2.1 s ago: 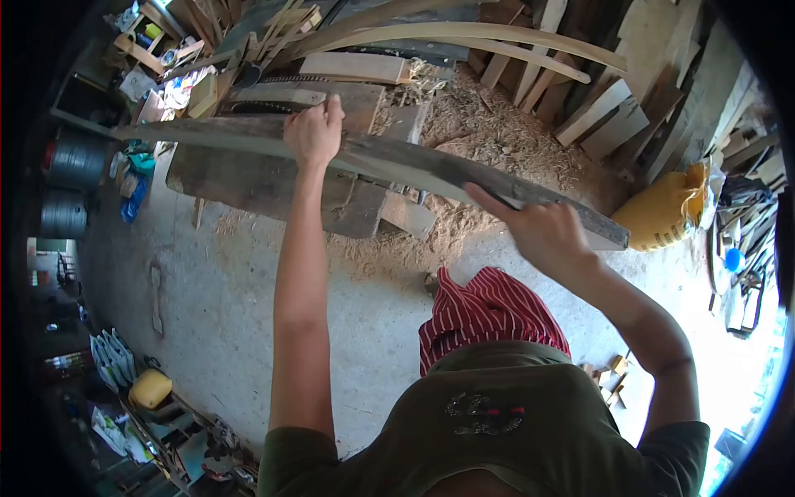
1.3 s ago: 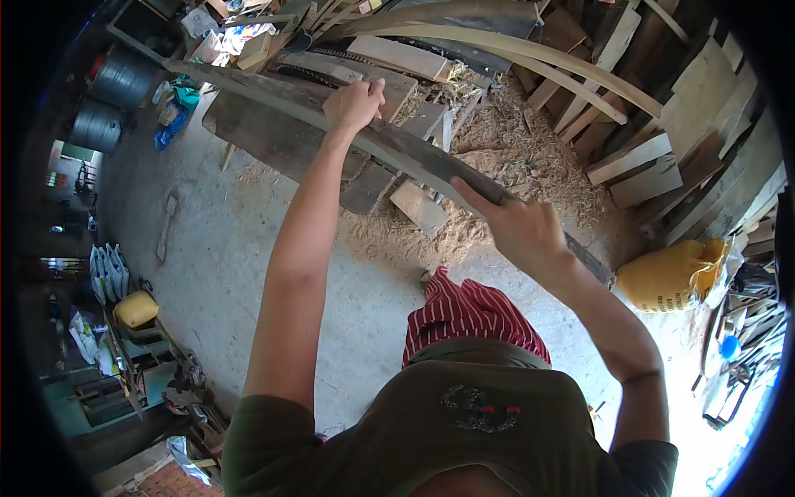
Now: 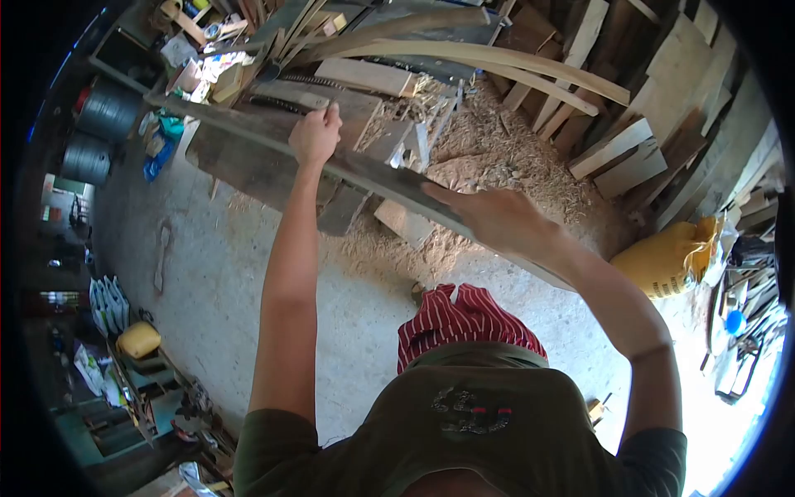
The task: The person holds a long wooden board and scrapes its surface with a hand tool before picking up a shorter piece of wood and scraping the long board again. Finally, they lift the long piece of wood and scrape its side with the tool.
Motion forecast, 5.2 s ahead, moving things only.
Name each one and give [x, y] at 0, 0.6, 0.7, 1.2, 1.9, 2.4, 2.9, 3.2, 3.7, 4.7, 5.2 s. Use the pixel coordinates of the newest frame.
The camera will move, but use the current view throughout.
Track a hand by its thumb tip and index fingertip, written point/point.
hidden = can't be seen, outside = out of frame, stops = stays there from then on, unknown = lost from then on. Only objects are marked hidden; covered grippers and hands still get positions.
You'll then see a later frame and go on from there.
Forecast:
long dark wooden board: [354, 168] [345, 163] [341, 164] [343, 167] [341, 162] [354, 165] [376, 177] [378, 178] [378, 177] [384, 179] [399, 188]
flat metal scraping blade: [445, 193] [400, 169] [395, 168] [400, 176] [419, 202] [490, 232] [481, 213] [451, 201] [469, 208] [530, 245] [539, 249]
left hand: [337, 104]/[338, 124] [330, 102]/[335, 119] [324, 104]/[329, 119] [324, 105]/[331, 120] [327, 105]/[330, 112] [334, 105]/[337, 112] [380, 117]/[372, 126] [367, 113]/[361, 120] [363, 114]/[358, 123] [368, 113]/[362, 126] [400, 125]/[387, 137]
right hand: [472, 220]/[436, 191] [424, 186]/[388, 163] [414, 187]/[381, 162] [416, 195]/[383, 167] [443, 227]/[399, 190] [504, 259]/[470, 221] [509, 237]/[466, 208] [474, 226]/[429, 197] [488, 230]/[450, 202] [551, 271]/[513, 240] [555, 270]/[517, 239]

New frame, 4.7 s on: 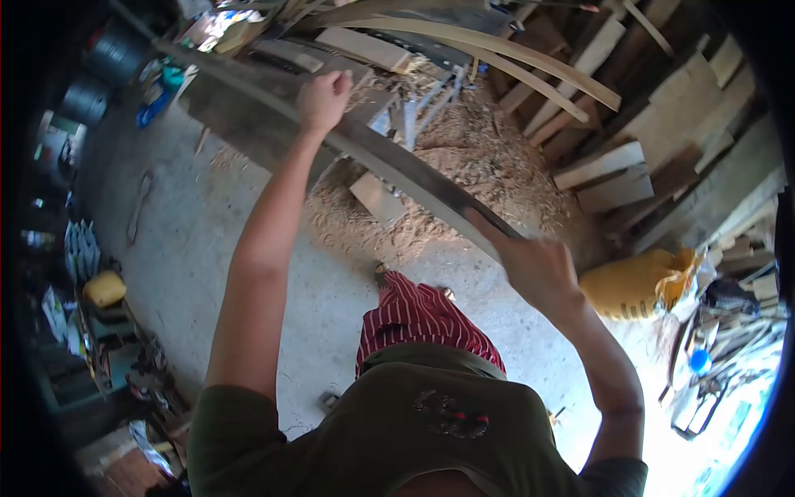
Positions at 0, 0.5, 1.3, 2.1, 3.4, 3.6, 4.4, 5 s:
long dark wooden board: [356, 139] [369, 149] [368, 148] [369, 146] [336, 127] stops
flat metal scraping blade: [489, 219] [498, 223] [473, 208] [432, 182] [429, 184] [367, 141] [408, 159] [393, 138]
left hand: [353, 72]/[344, 85] [380, 87]/[366, 99] [374, 86]/[363, 98] [378, 90]/[369, 98] [347, 75]/[338, 89] [348, 80]/[333, 91] [347, 78]/[335, 86] [343, 73]/[337, 84]
right hand: [509, 250]/[472, 209] [514, 249]/[476, 209] [496, 242]/[456, 199] [455, 221]/[419, 177] [446, 214]/[404, 168] [389, 171]/[345, 135] [429, 187]/[392, 150] [414, 161]/[383, 130]

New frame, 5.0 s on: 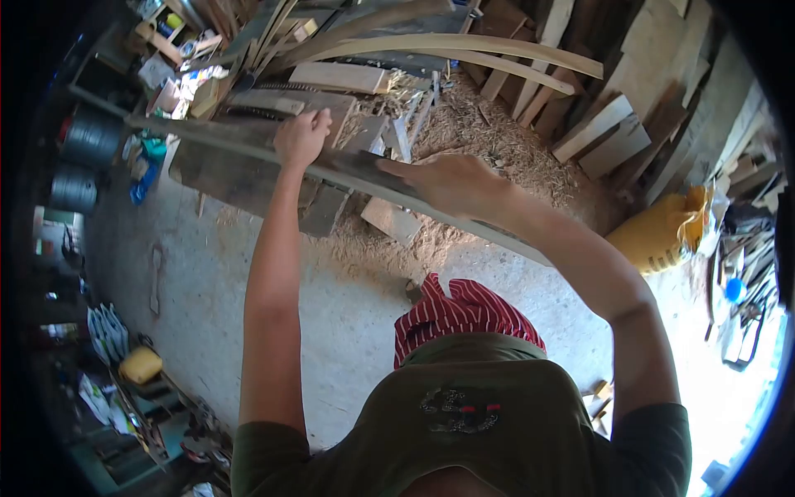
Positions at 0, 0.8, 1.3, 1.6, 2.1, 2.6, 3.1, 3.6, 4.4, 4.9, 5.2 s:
long dark wooden board: [338, 168] [310, 159] [305, 159] [305, 159] [314, 163] [331, 166] [370, 179] [376, 181] [379, 177] [383, 182] [370, 180]
flat metal scraping blade: [402, 168] [416, 182] [401, 177] [354, 158] [380, 162] [446, 184] [477, 195] [497, 204] [559, 235] [561, 239] [548, 235]
left hand: [330, 111]/[326, 123] [279, 124]/[280, 120] [276, 126]/[280, 119] [276, 124]/[280, 116] [280, 123]/[282, 114] [313, 114]/[313, 110] [359, 116]/[362, 125] [355, 119]/[350, 119] [351, 117]/[340, 119] [353, 120]/[344, 123] [353, 116]/[345, 125]
right hand: [429, 186]/[390, 161] [444, 209]/[398, 177] [420, 198]/[377, 169] [380, 176]/[341, 146] [406, 178]/[371, 152] [464, 207]/[436, 175] [496, 216]/[463, 185] [526, 220]/[488, 192] [582, 250]/[552, 222] [587, 254]/[554, 230] [577, 255]/[536, 227]

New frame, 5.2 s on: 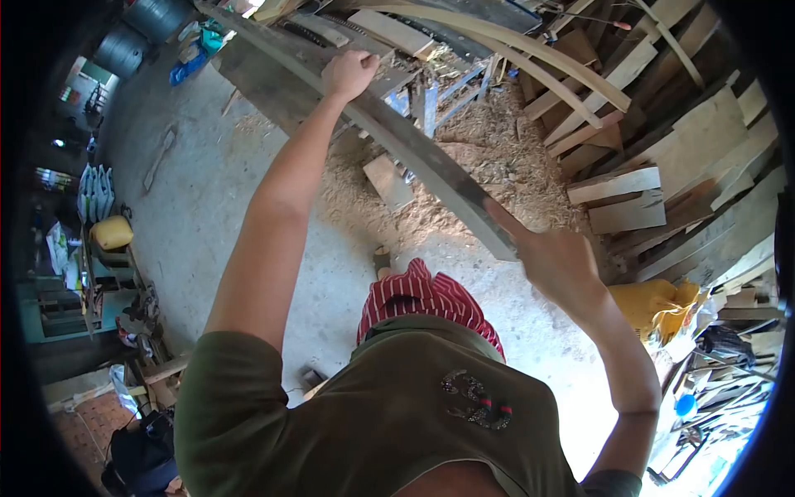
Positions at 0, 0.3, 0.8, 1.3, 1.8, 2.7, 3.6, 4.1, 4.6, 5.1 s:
long dark wooden board: [370, 117] [365, 112] [365, 110] [368, 111] [366, 106] [359, 104] [358, 103] [372, 115] stops
flat metal scraping blade: [502, 212] [463, 174] [441, 154] [430, 156] [422, 158] [401, 128] [465, 189] [443, 152] [463, 173] [473, 186]
left hand: [377, 56]/[369, 63] [379, 57]/[372, 62] [378, 57]/[370, 64] [380, 59]/[373, 64] [377, 56]/[367, 65] [377, 55]/[367, 65] [374, 51]/[368, 61] [396, 65]/[385, 73] [398, 64]/[387, 72] [390, 63]/[382, 68]
right hand: [527, 248]/[492, 199] [490, 208]/[456, 160] [465, 189]/[432, 141] [456, 192]/[422, 148] [444, 201]/[418, 150] [419, 167]/[397, 125] [480, 226]/[452, 176] [463, 191]/[433, 140] [479, 209]/[447, 160] [492, 224]/[457, 175]

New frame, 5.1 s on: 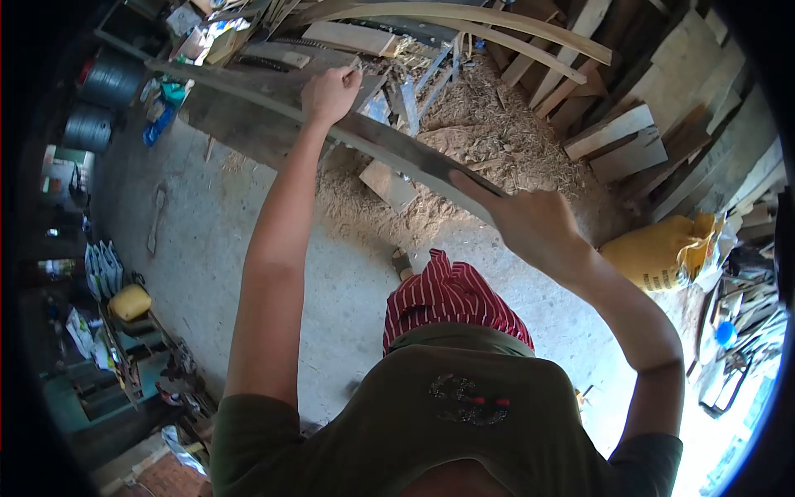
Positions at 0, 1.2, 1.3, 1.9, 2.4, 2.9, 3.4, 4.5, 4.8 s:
long dark wooden board: [354, 132] [358, 131] [356, 131] [373, 139] [374, 140] [378, 141] stops
flat metal scraping blade: [479, 183] [471, 173] [458, 162] [512, 200] [510, 201] [516, 204] [523, 209] [460, 160] [493, 181]
left hand: [359, 72]/[352, 79] [355, 71]/[346, 80] [353, 71]/[344, 81] [372, 77]/[367, 86] [369, 80]/[363, 87] [371, 79]/[364, 85] [372, 79]/[367, 86] [354, 84]/[347, 83] [355, 86]/[350, 85]
right hand: [508, 217]/[461, 175] [508, 206]/[466, 163] [490, 193]/[446, 151] [535, 232]/[495, 191] [537, 230]/[496, 192] [541, 236]/[498, 196] [552, 241]/[512, 195] [495, 182]/[453, 151] [527, 202]/[483, 170]

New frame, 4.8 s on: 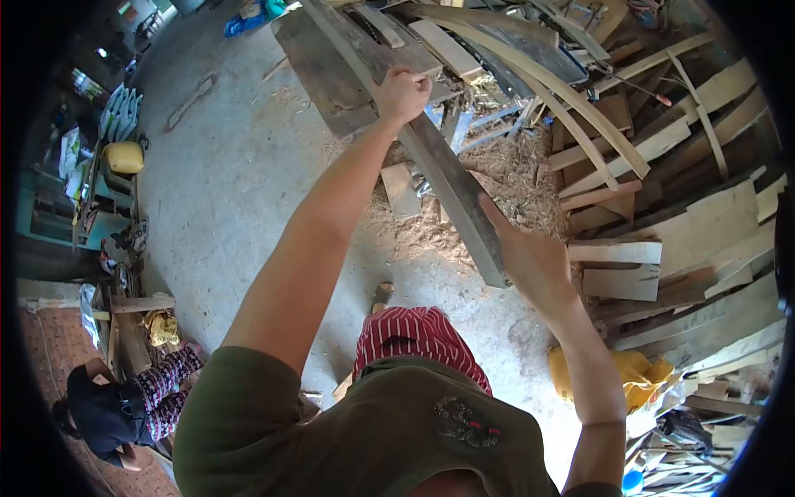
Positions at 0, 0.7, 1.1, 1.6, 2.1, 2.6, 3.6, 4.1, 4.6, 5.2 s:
long dark wooden board: [420, 139] [417, 137] [419, 136] [424, 142] [426, 147] [428, 149] [431, 147] [429, 147] [434, 155] [426, 152]
flat metal scraping blade: [492, 211] [472, 182] [469, 173] [494, 224] [490, 216] [499, 211] [521, 263] [537, 310] [530, 315] [540, 315]
left hand: [428, 84]/[424, 81] [428, 83]/[426, 83] [427, 83]/[426, 79] [434, 87]/[429, 85] [433, 97]/[431, 94] [433, 96]/[431, 93] [429, 90]/[422, 80] [429, 87]/[421, 80] [438, 98]/[425, 94] [433, 98]/[423, 92]
right hand: [512, 243]/[489, 197] [489, 215]/[464, 167] [484, 203]/[463, 156] [508, 267]/[488, 211] [506, 259]/[488, 207] [511, 246]/[496, 199] [534, 294]/[523, 255] [554, 347]/[542, 311] [544, 346]/[534, 317] [545, 344]/[550, 313]

